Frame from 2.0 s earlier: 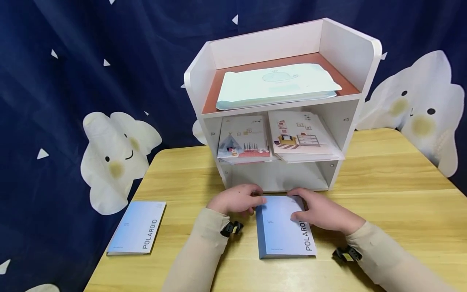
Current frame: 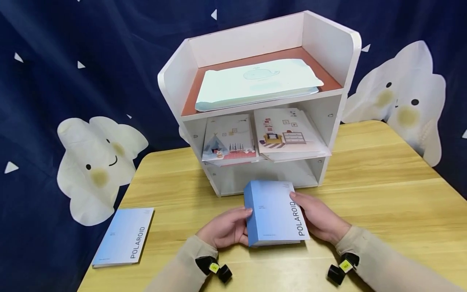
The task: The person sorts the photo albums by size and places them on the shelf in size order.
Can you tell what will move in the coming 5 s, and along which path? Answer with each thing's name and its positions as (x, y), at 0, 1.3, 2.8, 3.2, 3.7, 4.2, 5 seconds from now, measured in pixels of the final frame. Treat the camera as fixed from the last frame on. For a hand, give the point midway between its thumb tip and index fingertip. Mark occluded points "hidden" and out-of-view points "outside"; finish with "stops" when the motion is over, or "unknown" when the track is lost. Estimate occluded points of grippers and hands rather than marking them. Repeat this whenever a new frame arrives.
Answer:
blue Polaroid photo album stack: (276, 213) (248, 194) (241, 179) stops
left hand: (257, 210) (233, 202) (228, 201) (230, 201) (218, 204) (163, 203) (128, 217)
right hand: (284, 196) (264, 227) (250, 208) (250, 208) (254, 213) (266, 213) (290, 202)

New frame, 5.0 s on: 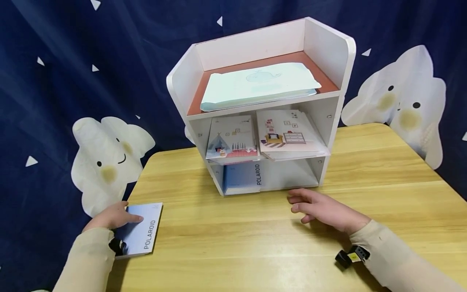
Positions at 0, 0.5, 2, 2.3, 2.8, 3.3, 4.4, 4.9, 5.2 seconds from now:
blue Polaroid photo album stack: (139, 230) (166, 228) (223, 228) (236, 228) (258, 224) (261, 222) (259, 224) (256, 227) (266, 228)
left hand: (135, 213) (157, 213) (207, 213) (220, 210) (241, 207) (246, 207) (245, 209) (246, 211) (252, 212)
right hand: (290, 200) (290, 201) (290, 202) (290, 202) (289, 203) (288, 205) (281, 206) (279, 212) (282, 215)

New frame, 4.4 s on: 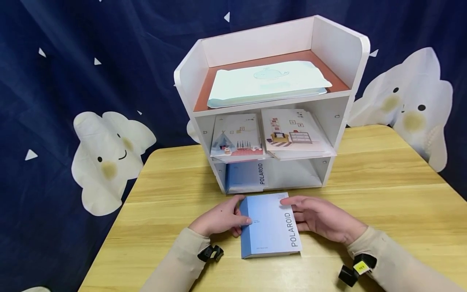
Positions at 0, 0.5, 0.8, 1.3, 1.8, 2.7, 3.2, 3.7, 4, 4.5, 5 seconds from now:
blue Polaroid photo album stack: (270, 225) (267, 231) (278, 231) (307, 209) (304, 198) (300, 188) (299, 181) (298, 179) (296, 176) stops
left hand: (248, 209) (249, 210) (255, 211) (277, 221) (280, 208) stops
right hand: (286, 206) (283, 213) (286, 215) (313, 193) (314, 190) (293, 228) (292, 216) (290, 212) (289, 206) (294, 198) unknown

